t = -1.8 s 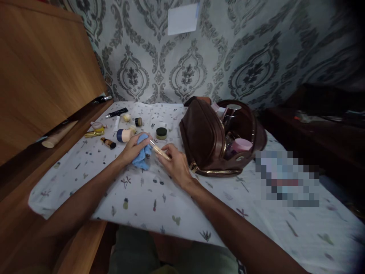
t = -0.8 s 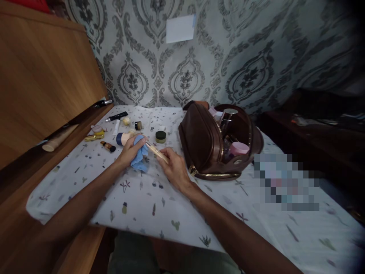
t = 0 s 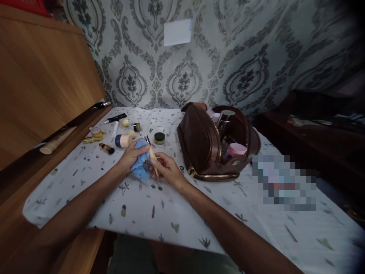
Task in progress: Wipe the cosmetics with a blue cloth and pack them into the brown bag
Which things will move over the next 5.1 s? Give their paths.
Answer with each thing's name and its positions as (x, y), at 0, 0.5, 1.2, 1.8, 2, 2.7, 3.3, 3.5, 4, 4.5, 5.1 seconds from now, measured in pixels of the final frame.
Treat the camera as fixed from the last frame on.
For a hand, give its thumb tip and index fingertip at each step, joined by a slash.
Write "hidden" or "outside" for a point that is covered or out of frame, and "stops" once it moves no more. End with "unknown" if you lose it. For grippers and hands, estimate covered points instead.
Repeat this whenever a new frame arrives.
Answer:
blue cloth: (141, 161) (139, 159) (139, 161) (141, 162) (145, 164) (152, 162) (209, 150) (202, 154) stops
beige cosmetic tube with metallic cap: (152, 155) (151, 152) (152, 155) (152, 154) (156, 150) (166, 140) (340, 138) (349, 121) (253, 108) (230, 106) (245, 102)
left hand: (152, 146)/(148, 147) (147, 140)/(144, 146) (150, 146)/(150, 142) (151, 143)/(148, 150) (158, 152)/(158, 150) (168, 145)/(168, 146) (209, 144)/(231, 140) (193, 144)/(220, 142) (191, 148)/(220, 140) (196, 154)/(214, 144) (195, 151)/(214, 143)
right hand: (149, 161)/(150, 159) (150, 161)/(152, 161) (153, 157)/(153, 161) (150, 161)/(149, 162) (153, 157)/(152, 159) (167, 159)/(166, 157) outside outside (269, 99)/(263, 91) (234, 102)/(228, 96) (260, 89)/(254, 79)

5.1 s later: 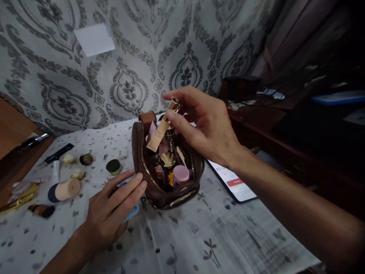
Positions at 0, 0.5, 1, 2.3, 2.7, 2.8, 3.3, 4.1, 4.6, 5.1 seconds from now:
blue cloth: (132, 209) (132, 209) (132, 210) (135, 206) (134, 208) (133, 209) (96, 198) (23, 202) (38, 179) (49, 162)
beige cosmetic tube with metallic cap: (162, 128) (158, 146) (159, 149) (160, 151) (160, 151) (160, 151) hidden hidden hidden hidden
left hand: (130, 201)/(146, 185) (130, 200)/(147, 183) (128, 201)/(145, 184) (137, 202)/(149, 180) (133, 199)/(149, 182) (133, 200)/(149, 182) (94, 204)/(109, 186) (23, 204)/(27, 197) (38, 170)/(41, 166) (43, 167)/(47, 161)
right hand: (167, 113)/(161, 101) (154, 151)/(154, 150) (159, 154)/(149, 144) (196, 166)/(203, 181) unknown

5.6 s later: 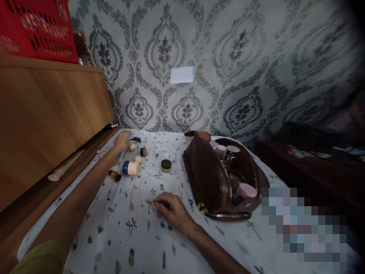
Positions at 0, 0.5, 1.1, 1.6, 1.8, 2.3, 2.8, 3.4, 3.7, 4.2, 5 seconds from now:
blue cloth: (131, 137) (142, 155) (168, 194) (148, 188) (175, 200) (159, 188) (157, 185) (148, 185) (150, 180) (157, 188) (153, 193)
black cosmetic tube with silver cap: (136, 139) (144, 151) (160, 175) (164, 188) (160, 181) (167, 191) (166, 188) (164, 186) (164, 183) (165, 187) (164, 190)
left hand: (129, 139)/(132, 137) (145, 146)/(151, 147) (163, 191)/(173, 190) (160, 174)/(157, 167) (171, 193)/(175, 192) (158, 183)/(161, 183) (160, 185)/(160, 181) (155, 181)/(155, 178) (154, 178)/(151, 177) (159, 186)/(160, 183) (160, 187)/(156, 187)
right hand: (157, 206)/(152, 206) (158, 206)/(153, 207) (176, 187)/(171, 179) (166, 201)/(169, 185) (170, 203)/(172, 195) (172, 201)/(173, 202) (173, 200)/(174, 201) (173, 197)/(172, 194) (173, 193)/(176, 194) (171, 197)/(173, 194) (172, 198)/(171, 195)

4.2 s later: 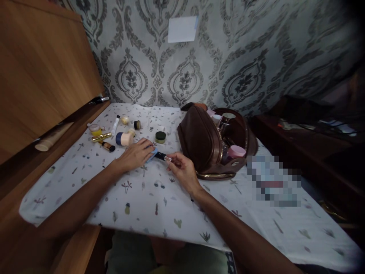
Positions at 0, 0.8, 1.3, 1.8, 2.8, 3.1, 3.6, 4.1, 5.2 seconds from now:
blue cloth: (151, 155) (148, 160) (146, 158) (147, 160) (162, 158) (149, 162) (144, 166) (140, 166) (144, 166)
black cosmetic tube with silver cap: (160, 155) (158, 157) (157, 158) (158, 158) (160, 159) (161, 159) (161, 158) (164, 157) (171, 174)
left hand: (154, 153)/(154, 152) (154, 153)/(150, 155) (153, 151)/(148, 154) (155, 153)/(147, 157) (162, 159)/(161, 157) (157, 157)/(150, 160) (156, 152)/(147, 158) (155, 161)/(154, 161) (158, 152)/(158, 153)
right hand: (165, 160)/(166, 159) (166, 161)/(165, 159) (164, 160)/(167, 160) (165, 161)/(164, 161) (164, 160)/(164, 160) (166, 158)/(167, 157) (167, 157)/(169, 151) (173, 153)/(174, 149) (162, 161)/(157, 169)

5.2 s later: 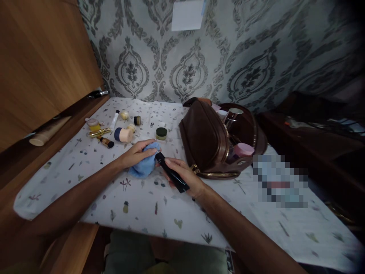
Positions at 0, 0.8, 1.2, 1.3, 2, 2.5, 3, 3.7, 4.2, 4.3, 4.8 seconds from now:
black cosmetic tube with silver cap: (172, 173) (162, 163) (167, 169) (168, 169) (166, 162) (165, 163) (160, 157) (161, 165) (161, 166) (161, 165) (156, 175)
left hand: (159, 148)/(159, 149) (158, 148)/(149, 153) (158, 148)/(154, 151) (157, 148)/(154, 151) (155, 147)/(155, 147) (155, 143)/(154, 145) (149, 134)/(149, 144) (154, 140)/(148, 146) (149, 135)/(154, 147) (154, 140)/(159, 147) (160, 148)/(158, 154)
right hand: (163, 159)/(157, 167) (156, 170)/(160, 162) (161, 162)/(162, 169) (161, 162)/(162, 167) (165, 158)/(164, 166) (164, 159)/(165, 165) (160, 166)/(163, 162) (159, 168)/(157, 167) (158, 171)/(156, 168) (158, 170)/(156, 166) (155, 173)/(156, 169)

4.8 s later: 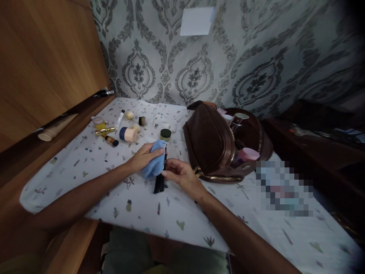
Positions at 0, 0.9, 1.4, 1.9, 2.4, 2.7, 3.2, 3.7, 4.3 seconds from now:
blue cloth: (154, 161) (158, 158) (146, 168) (137, 162) (152, 161) (147, 163) (138, 151) (162, 151) (212, 157)
black cosmetic tube with silver cap: (161, 175) (148, 176) (166, 166) (164, 159) (168, 162) (166, 162) (157, 150) (171, 167) (250, 184)
left hand: (166, 149)/(163, 155) (169, 157)/(166, 157) (156, 179)/(151, 174) (151, 159)/(144, 165) (169, 162)/(167, 159) (163, 173)/(159, 165) (153, 141)/(148, 138) (178, 148)/(164, 150) (224, 142)/(232, 138)
right hand: (160, 173)/(161, 169) (166, 166)/(166, 163) (179, 155)/(180, 151) (185, 151)/(187, 152) (174, 158)/(180, 162) (177, 154)/(183, 161) (176, 158)/(177, 162) (165, 171)/(170, 171) (246, 188)/(243, 182)

